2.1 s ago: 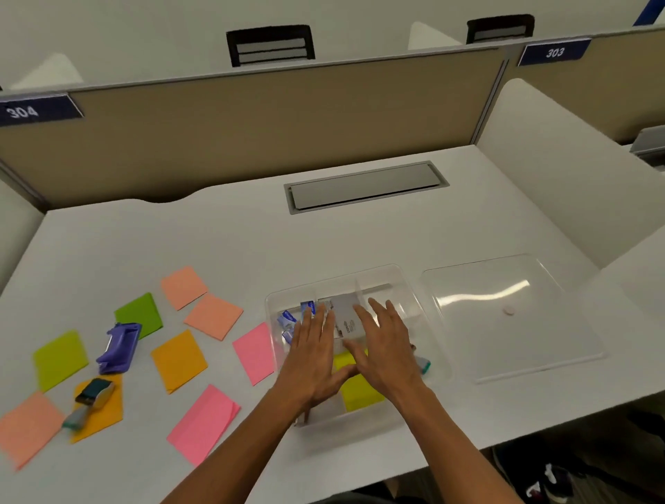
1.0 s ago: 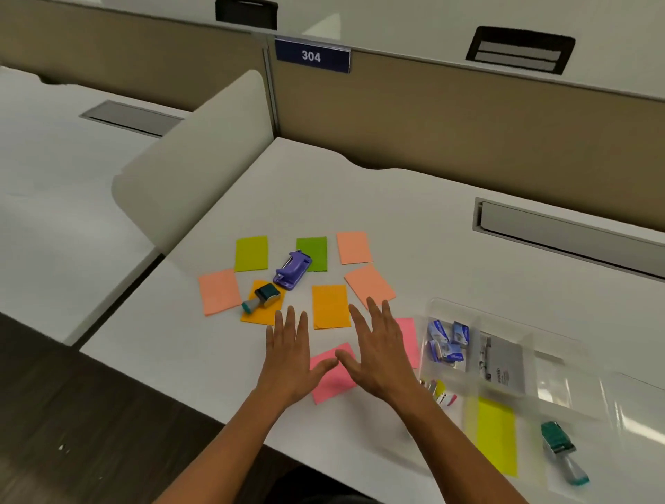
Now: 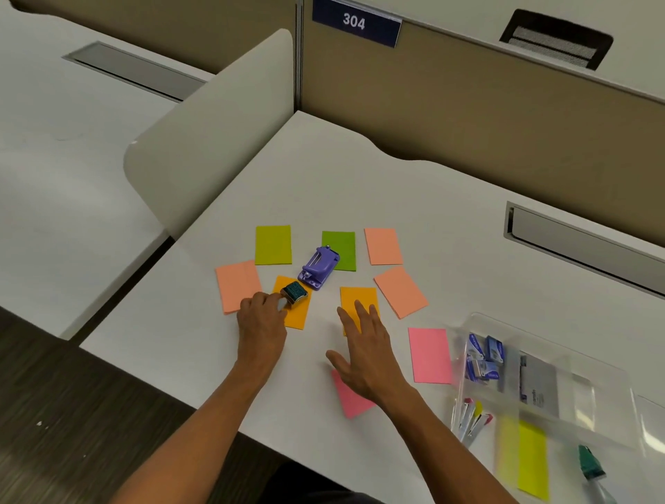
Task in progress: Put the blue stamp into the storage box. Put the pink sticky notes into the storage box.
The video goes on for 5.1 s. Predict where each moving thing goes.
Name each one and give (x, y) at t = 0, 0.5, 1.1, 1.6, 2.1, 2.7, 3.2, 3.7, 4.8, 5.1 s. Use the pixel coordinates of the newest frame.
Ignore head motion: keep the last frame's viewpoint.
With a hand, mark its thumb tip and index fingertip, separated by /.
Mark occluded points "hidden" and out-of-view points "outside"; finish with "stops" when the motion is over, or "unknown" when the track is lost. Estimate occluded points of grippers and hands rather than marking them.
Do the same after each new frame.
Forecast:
blue-teal stamp with grey handle: (290, 297) (327, 298) (409, 326) (499, 375) (605, 449) (600, 463) (599, 461) hidden (597, 469) (597, 469)
pink sticky note pad: (352, 396) (352, 396) (352, 396) (352, 396) (352, 396) (352, 396) (352, 396) (352, 396) (352, 396) (375, 378)
pink sticky note pad: (430, 354) (430, 354) (430, 354) (430, 354) (430, 354) (430, 354) (430, 354) (430, 354) (430, 354) (416, 354)
left hand: (282, 311)/(278, 301) (322, 312)/(318, 300) (403, 340)/(407, 329) (479, 394)/(459, 342) (524, 438)/(494, 372) (525, 432)/(491, 364) (522, 430)/(493, 363) (508, 429)/(475, 361) (386, 393)/(354, 336) (380, 395)/(357, 344)
right hand: (328, 348)/(342, 306) (342, 329)/(358, 300) (406, 324)/(406, 312) (492, 365)/(495, 354) (597, 437)/(596, 425) (581, 457)/(592, 450) (583, 451)/(597, 439) (543, 419)/(547, 393) (411, 368)/(417, 334) (419, 366)/(416, 316)

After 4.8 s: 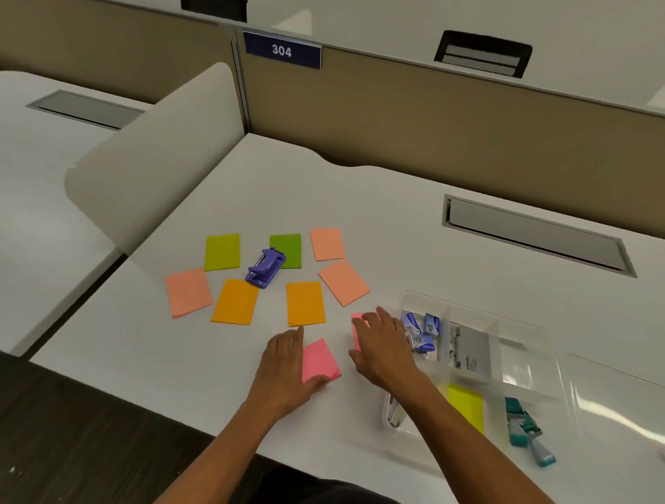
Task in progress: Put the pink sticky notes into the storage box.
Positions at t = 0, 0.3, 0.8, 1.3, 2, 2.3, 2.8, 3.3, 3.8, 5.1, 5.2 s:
pink sticky note pad: (317, 363) (318, 361) (320, 365) (316, 366) (358, 327) (407, 349) (459, 410) (488, 406) (484, 412) (459, 418) (459, 418)
pink sticky note pad: (357, 329) (359, 336) (362, 343) (361, 349) (417, 334) (437, 360) (481, 388) (491, 402) (488, 410) (466, 405) (466, 405)
left hand: (329, 374)/(298, 326) (325, 378)/(303, 334) (324, 378)/(306, 338) (308, 353)/(303, 341) (345, 318)/(337, 309) (403, 335)/(406, 328) (469, 375)/(468, 357) (470, 379)/(482, 363) (467, 381)/(467, 358) (427, 375)/(430, 359) (425, 373)/(427, 357)
right hand: (350, 348)/(355, 317) (362, 348)/(357, 301) (357, 353)/(364, 309) (363, 325)/(354, 314) (442, 322)/(429, 310) (444, 340)/(435, 327) (488, 364)/(481, 348) (497, 384)/(491, 353) (496, 390)/(481, 362) (473, 402)/(461, 365) (472, 395)/(459, 358)

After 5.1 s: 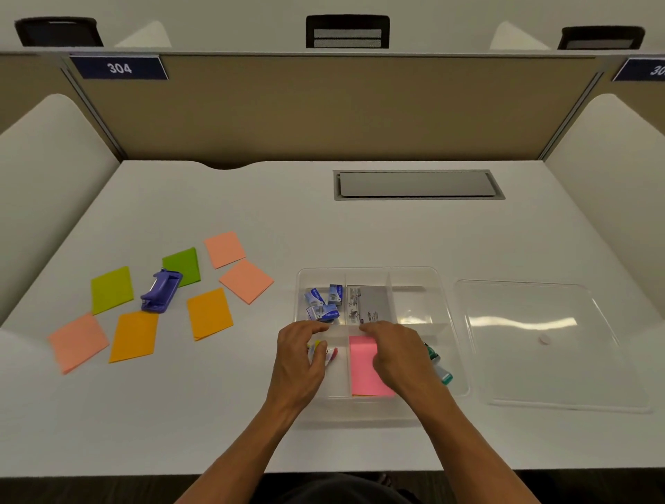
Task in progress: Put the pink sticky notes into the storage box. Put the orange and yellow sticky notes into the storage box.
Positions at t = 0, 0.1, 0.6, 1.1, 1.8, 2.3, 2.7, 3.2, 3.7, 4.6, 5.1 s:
orange sticky note pad: (134, 336) (134, 336) (134, 336) (134, 336) (136, 327) (155, 333) (165, 350) (167, 362) (212, 330) (323, 321) (347, 337)
salmon sticky note pad: (246, 281) (246, 281) (246, 281) (246, 281) (239, 278) (242, 291) (247, 310) (244, 319) (255, 327) (379, 349) (372, 369)
left hand: (324, 340)/(325, 325) (321, 339)/(321, 324) (265, 344)/(264, 327) (186, 350)/(174, 332) (153, 337)/(130, 330) (167, 355)/(136, 331) (182, 372)/(141, 349) (175, 363)/(153, 362) (204, 331)/(196, 327) (316, 321)/(312, 316) (341, 342)/(338, 335)
right hand: (375, 350)/(359, 321) (372, 345)/(355, 315) (301, 324)/(292, 310) (241, 313)/(240, 294) (230, 299)/(255, 273) (234, 313)/(260, 284) (236, 336)/(270, 300) (244, 330)/(260, 309) (260, 320)/(268, 316) (389, 348)/(392, 340) (391, 366)/(384, 340)

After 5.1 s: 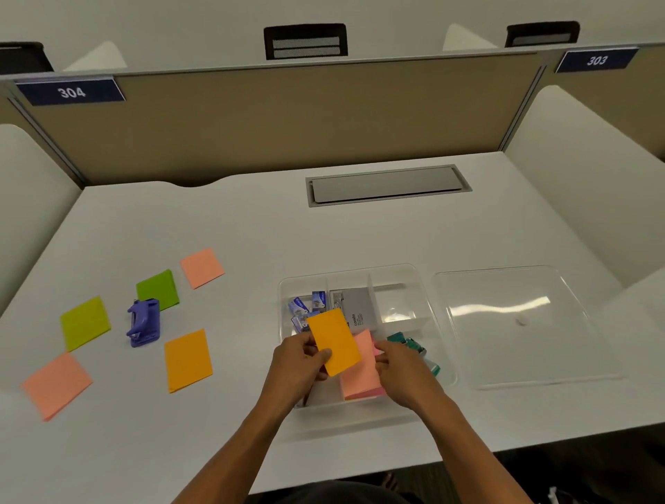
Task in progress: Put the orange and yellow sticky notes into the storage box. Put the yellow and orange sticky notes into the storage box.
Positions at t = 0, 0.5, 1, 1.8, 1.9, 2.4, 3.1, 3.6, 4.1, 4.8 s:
orange sticky note pad: (335, 342) (364, 365) (364, 366) (357, 375) stops
orange sticky note pad: (188, 361) (188, 361) (188, 361) (188, 361) (188, 361) (188, 361) (170, 362) (161, 362) (161, 378) (190, 406)
salmon sticky note pad: (57, 385) (57, 385) (57, 385) (57, 385) (57, 385) (57, 385) (58, 377) (76, 375) (113, 398) (156, 402)
left hand: (329, 348)/(326, 341) (358, 365)/(346, 351) (361, 366)/(346, 350) (302, 350)/(293, 340) (286, 352)/(274, 342) (182, 376)/(141, 363) (113, 380)/(68, 357) (97, 385)/(67, 365) (130, 408)/(90, 381) (143, 409)/(126, 404)
right hand: (380, 366)/(371, 341) (391, 347)/(388, 332) (381, 344)/(380, 333) (322, 343)/(317, 330) (306, 344)/(302, 331) (224, 362)/(222, 343) (175, 386)/(177, 325) (183, 390)/(183, 332) (193, 404)/(199, 341) (236, 381)/(220, 361)

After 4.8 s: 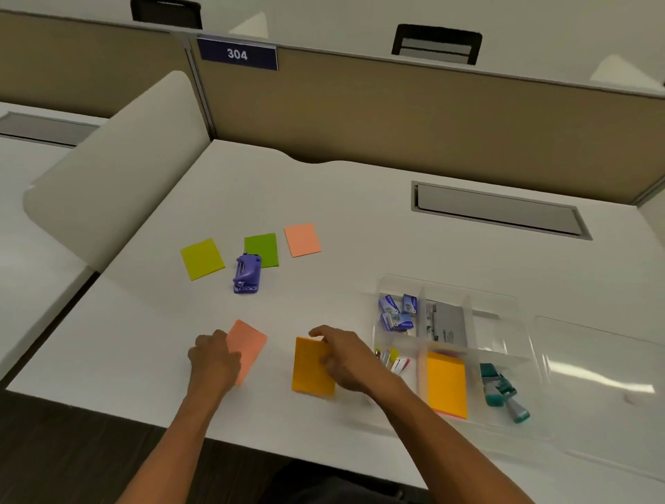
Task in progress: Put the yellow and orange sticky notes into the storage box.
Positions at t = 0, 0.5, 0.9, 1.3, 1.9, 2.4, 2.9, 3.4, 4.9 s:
orange sticky note pad: (313, 367) (445, 360) (512, 386) (549, 402) (648, 433) stops
salmon sticky note pad: (245, 348) (295, 342) (364, 343) (412, 348) (436, 360) (446, 371) (461, 385) (453, 385) (453, 385)
left hand: (236, 350)/(222, 341) (292, 341)/(282, 337) (350, 335)/(337, 324) (388, 346)/(399, 341) (415, 357)/(428, 349) (434, 378)/(435, 357) (451, 386)/(444, 365) (425, 353)/(416, 348) (216, 279)/(201, 263)
right hand: (325, 355)/(312, 331) (424, 330)/(416, 315) (467, 347)/(458, 331) (458, 361)/(451, 337) (456, 368)/(448, 318) (488, 344)/(481, 319) (493, 343)/(486, 324) (465, 339)/(458, 323) (309, 292)/(312, 264)

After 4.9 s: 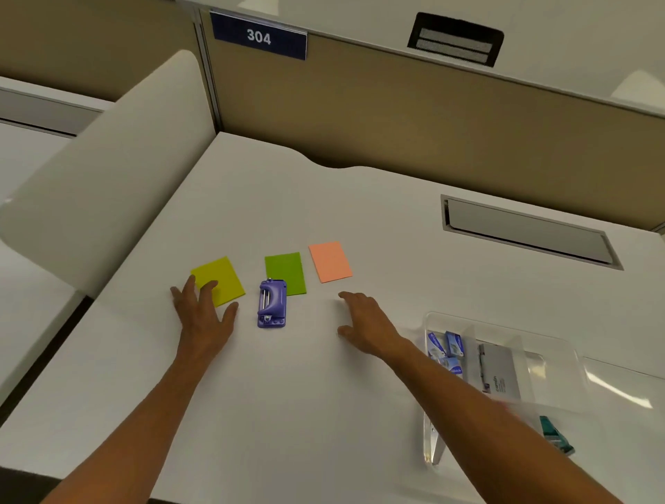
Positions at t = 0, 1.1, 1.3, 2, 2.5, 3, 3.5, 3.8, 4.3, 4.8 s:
yellow-green sticky note pad: (218, 282) (234, 334) (240, 363) (259, 397) (320, 385) (418, 381) (486, 408) (506, 423) (522, 439) (535, 452)
salmon sticky note pad: (330, 261) (338, 312) (331, 323) (343, 368) (393, 374) (501, 398) (526, 445) (524, 458) (556, 475) (556, 475)
left hand: (233, 310)/(214, 289) (248, 357)/(221, 320) (262, 374)/(223, 323) (239, 371)/(239, 363) (302, 365)/(298, 367) (399, 375)/(394, 344) (472, 415)/(478, 373) (492, 429)/(498, 382) (523, 454)/(507, 421) (539, 466)/(524, 432)
right hand: (341, 328)/(343, 294) (348, 325)/(349, 294) (344, 337)/(333, 290) (359, 353)/(353, 342) (405, 370)/(393, 344) (514, 383)/(500, 356) (532, 420)/(519, 389) (519, 427)/(511, 391) (547, 419)/(536, 394) (542, 415)/(529, 390)

